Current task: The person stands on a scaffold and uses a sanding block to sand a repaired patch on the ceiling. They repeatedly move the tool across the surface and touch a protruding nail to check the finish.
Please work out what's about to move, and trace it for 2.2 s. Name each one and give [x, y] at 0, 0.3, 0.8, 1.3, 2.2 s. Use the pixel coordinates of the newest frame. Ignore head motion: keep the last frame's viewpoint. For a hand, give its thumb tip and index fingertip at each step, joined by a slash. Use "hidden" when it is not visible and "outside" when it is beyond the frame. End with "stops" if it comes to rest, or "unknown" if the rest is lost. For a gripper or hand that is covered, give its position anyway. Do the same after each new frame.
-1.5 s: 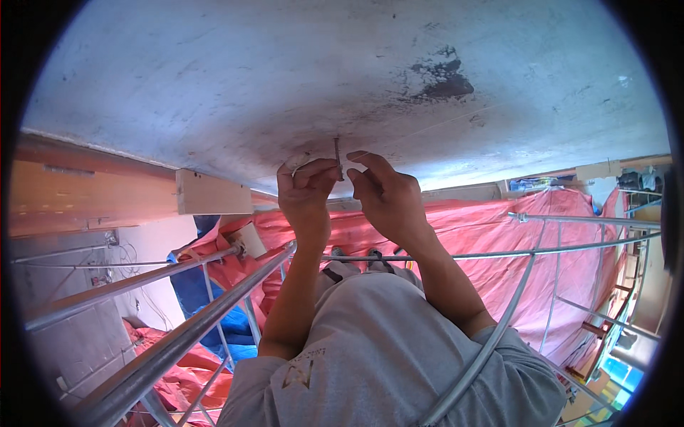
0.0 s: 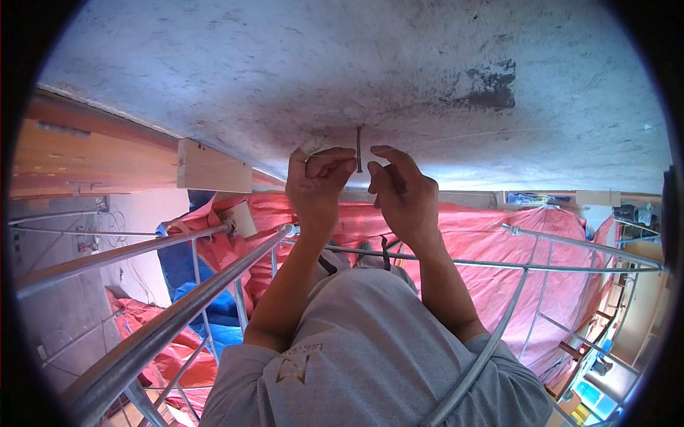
small white sanding block: [312, 144] [317, 146] [314, 174] [340, 203] [359, 245]
left hand: [347, 164]/[320, 144] [343, 166]/[321, 147] [330, 187]/[322, 174] [346, 210]/[346, 202] [362, 254]/[362, 245]
right hand: [373, 171]/[376, 151] [374, 174]/[380, 152] [383, 213]/[388, 203] [411, 247]/[413, 246] [396, 282]/[396, 281]

